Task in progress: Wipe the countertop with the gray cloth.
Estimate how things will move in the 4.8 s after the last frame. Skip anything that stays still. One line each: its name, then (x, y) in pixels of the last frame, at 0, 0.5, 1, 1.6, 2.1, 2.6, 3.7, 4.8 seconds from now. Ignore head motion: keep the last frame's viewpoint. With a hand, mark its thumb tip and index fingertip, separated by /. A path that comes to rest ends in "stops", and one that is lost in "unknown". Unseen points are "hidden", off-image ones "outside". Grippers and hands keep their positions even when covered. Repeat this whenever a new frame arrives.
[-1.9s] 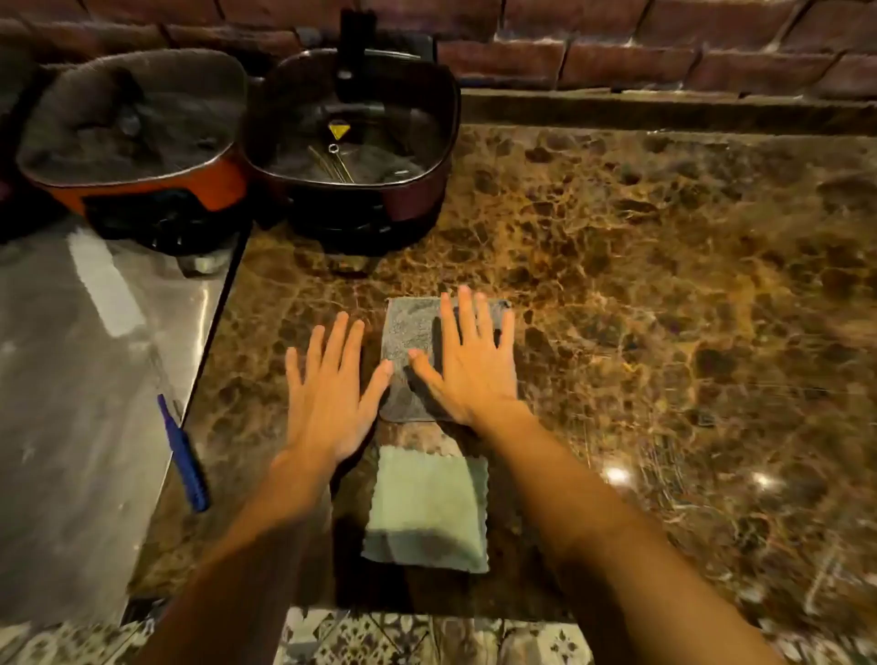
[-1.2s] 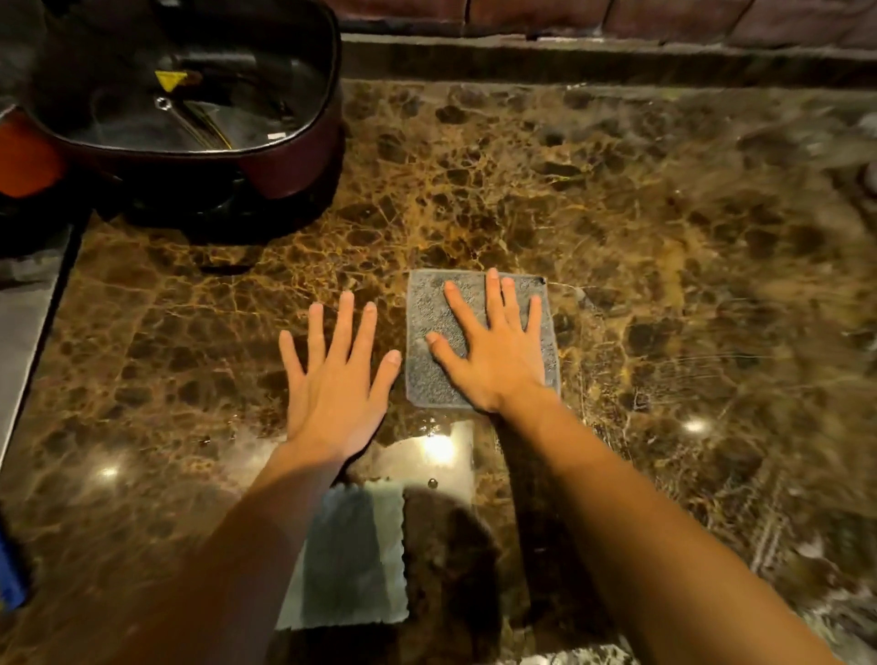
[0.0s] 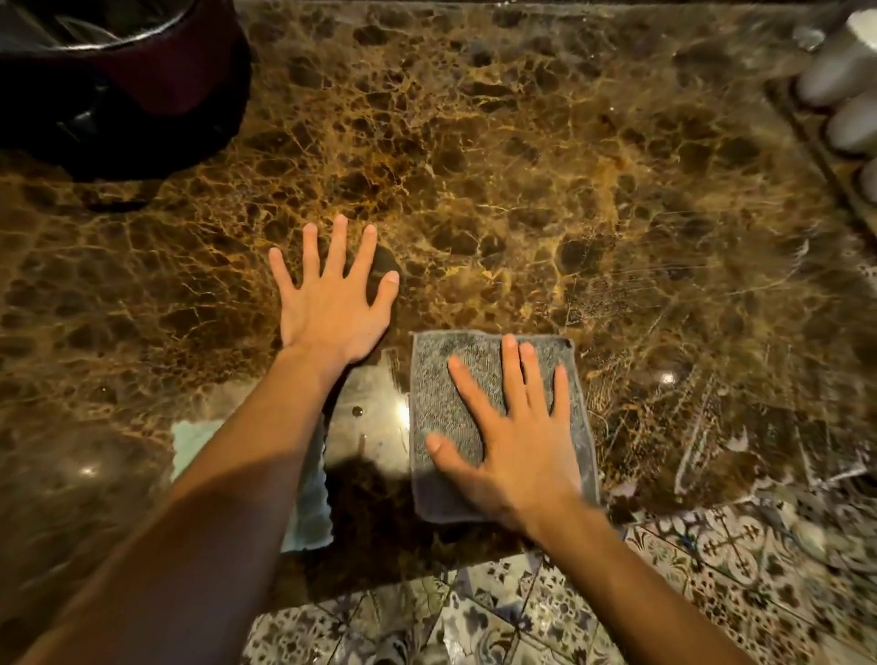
gray square cloth: (500, 426) (500, 382) (487, 156) (487, 342) (503, 361) (518, 161) (561, 375) (583, 281)
right hand: (432, 432)/(455, 353) (430, 382)/(463, 307) (430, 150)/(460, 114) (426, 345)/(454, 279) (439, 357)/(470, 289) (467, 152)/(499, 121) (499, 369)/(534, 305) (532, 289)/(557, 238)

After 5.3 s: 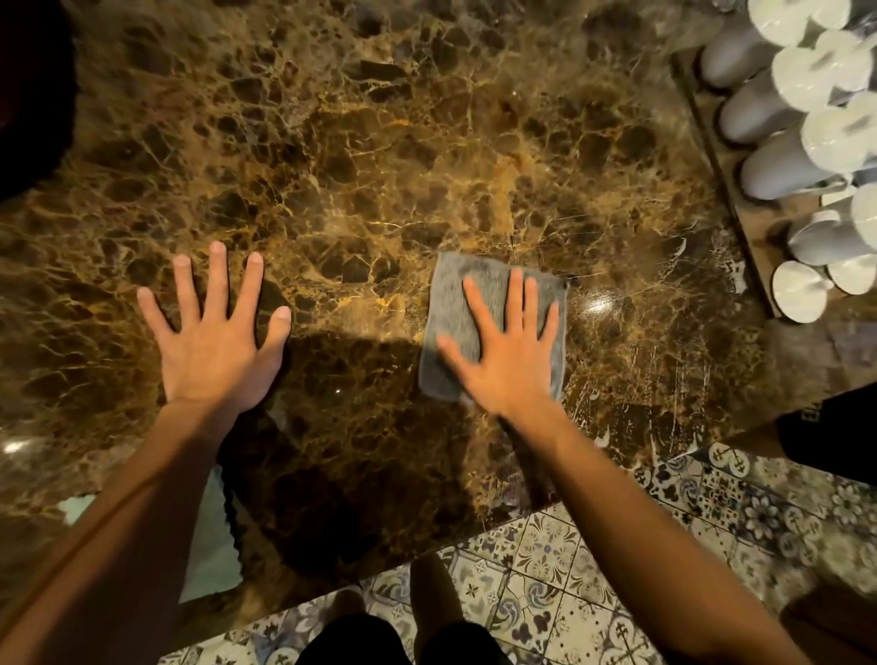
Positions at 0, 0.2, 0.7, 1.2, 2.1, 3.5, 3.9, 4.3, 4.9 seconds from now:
gray square cloth: (495, 332) (496, 213) (503, 236) (521, 434) (540, 226) (565, 260) (565, 426) (580, 351) (626, 180)
left hand: (280, 309)/(249, 259) (280, 309)/(248, 259) (280, 309)/(249, 259) (280, 308)/(250, 259) (420, 272)/(390, 223) (474, 262)/(459, 214) (480, 266)/(462, 219) (479, 268)/(460, 222) (489, 259)/(473, 211)
right hand: (445, 338)/(472, 281) (445, 212)/(476, 165) (451, 245)/(478, 192) (467, 450)/(493, 383) (489, 223)/(521, 176) (516, 258)/(545, 205) (511, 431)/(545, 373) (526, 347)/(568, 292) (585, 165)/(620, 135)

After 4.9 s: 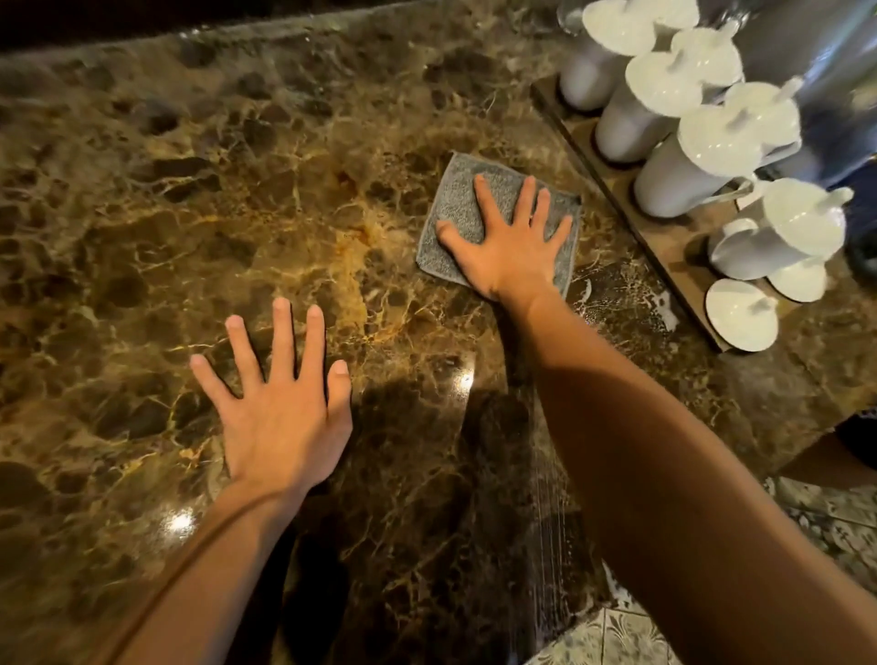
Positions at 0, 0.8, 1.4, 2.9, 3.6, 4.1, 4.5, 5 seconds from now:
gray square cloth: (500, 229) (525, 519) (540, 225) (613, 299) (615, 506) (635, 341) (623, 451) (671, 389)
right hand: (442, 223)/(484, 181) (451, 540)/(489, 452) (486, 219)/(517, 182) (562, 301)/(587, 250) (548, 520)/(585, 434) (580, 335)/(614, 285) (559, 457)/(602, 388) (616, 377)/(654, 326)

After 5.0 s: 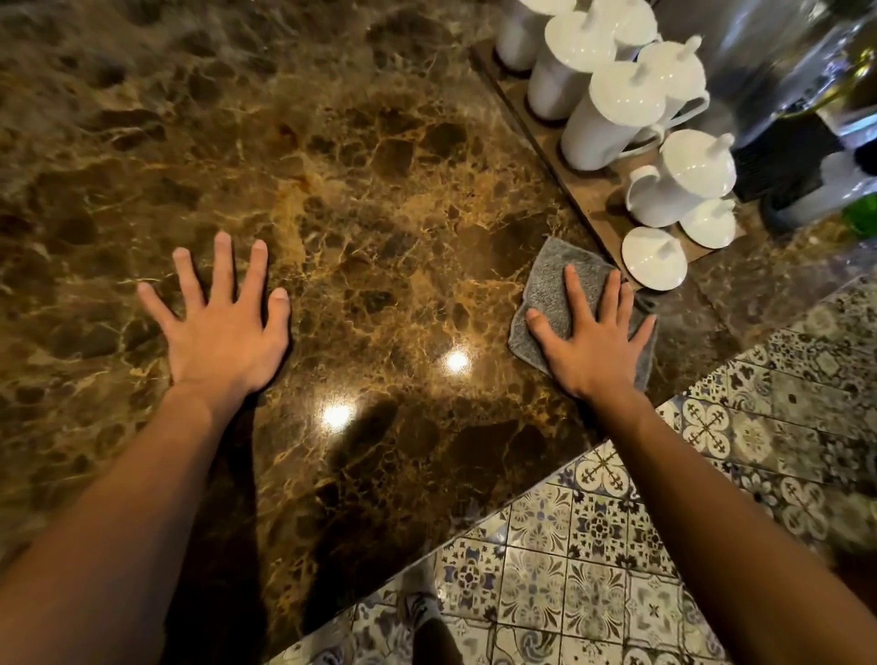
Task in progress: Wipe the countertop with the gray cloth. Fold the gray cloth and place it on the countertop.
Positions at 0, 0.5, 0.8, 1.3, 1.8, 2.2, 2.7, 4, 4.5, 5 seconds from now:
gray square cloth: (582, 321) (579, 350) (553, 399) (432, 485) (258, 612) outside (203, 628) outside outside outside
left hand: (278, 292)/(253, 246) (279, 322)/(251, 278) (275, 375)/(255, 323) (206, 566)/(212, 510) outside/(103, 661) outside outside outside outside outside
right hand: (534, 311)/(572, 267) (526, 344)/(568, 299) (499, 393)/(552, 349) (386, 496)/(458, 464) outside/(255, 622) outside (204, 585)/(187, 524) outside outside outside

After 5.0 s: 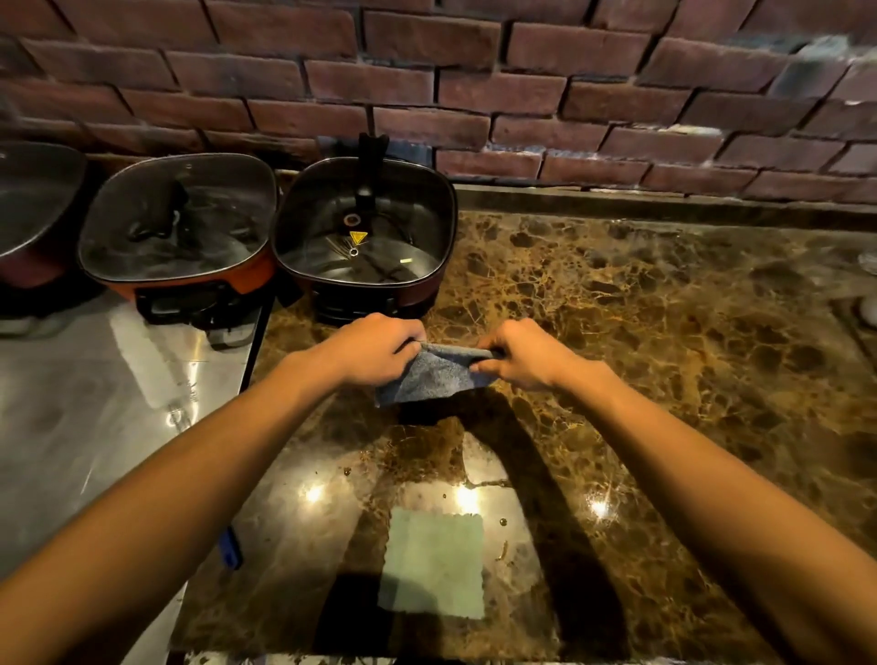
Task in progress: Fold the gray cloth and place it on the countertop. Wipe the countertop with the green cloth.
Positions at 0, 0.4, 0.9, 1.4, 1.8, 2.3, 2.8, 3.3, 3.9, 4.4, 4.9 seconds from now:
gray square cloth: (436, 373) (450, 348) (444, 443) stops
green scalloped cloth: (433, 564) (433, 564) (433, 564) (447, 583) (581, 496) (607, 556) (620, 609) (608, 438) (610, 408) (628, 551) (632, 344)
left hand: (419, 345)/(416, 353) (411, 330)/(411, 328) (401, 508)/(408, 486) (429, 560)/(435, 556) (546, 495)/(555, 493) (572, 528)/(575, 527) (571, 437)/(561, 400) (566, 429)/(554, 393) (566, 429)/(556, 392) (568, 423)/(560, 386) (569, 420)/(561, 385)
right hand: (474, 366)/(471, 362) (500, 347)/(483, 337) (482, 517)/(482, 491) (477, 576)/(478, 553) (623, 509)/(602, 468) (619, 555)/(610, 525) (596, 585)/(607, 538) (585, 418)/(598, 386) (589, 395)/(593, 363) (595, 532)/(602, 487) (612, 335)/(620, 312)

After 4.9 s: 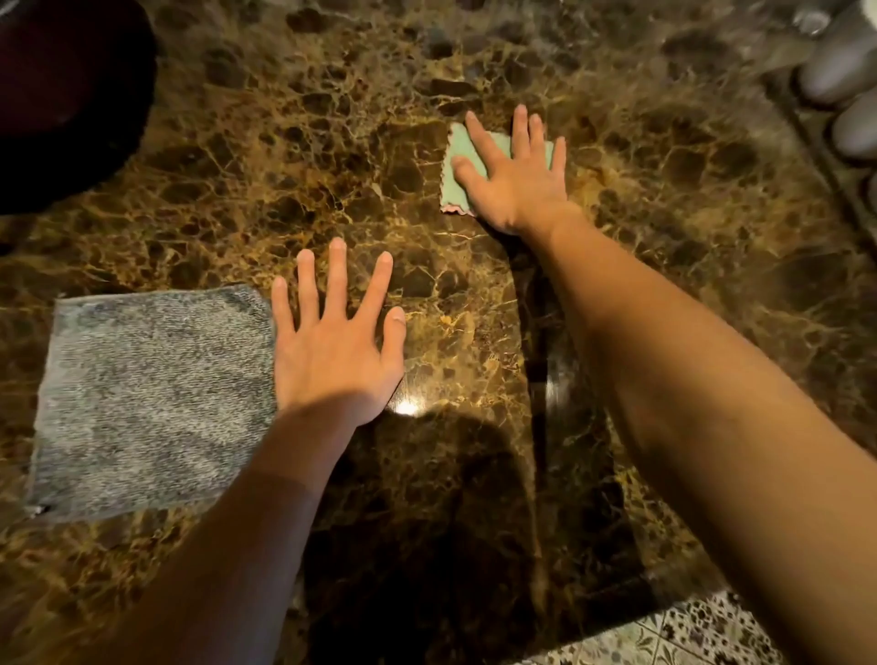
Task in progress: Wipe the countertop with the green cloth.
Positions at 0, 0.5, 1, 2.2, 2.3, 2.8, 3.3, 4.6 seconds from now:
green scalloped cloth: (497, 171) (558, 558) (545, 256) (593, 449) (596, 372) (604, 183) (624, 374) (650, 321)
left hand: (392, 309)/(377, 251) (396, 306)/(381, 251) (397, 305)/(382, 250) (436, 300)/(422, 248) (499, 300)/(490, 246) (541, 301)/(533, 247) stops
right hand: (462, 158)/(475, 122) (512, 545)/(517, 469) (509, 237)/(520, 192) (553, 430)/(565, 365) (564, 351)/(576, 296) (577, 164)/(588, 131) (589, 366)/(583, 307) (614, 310)/(616, 257)

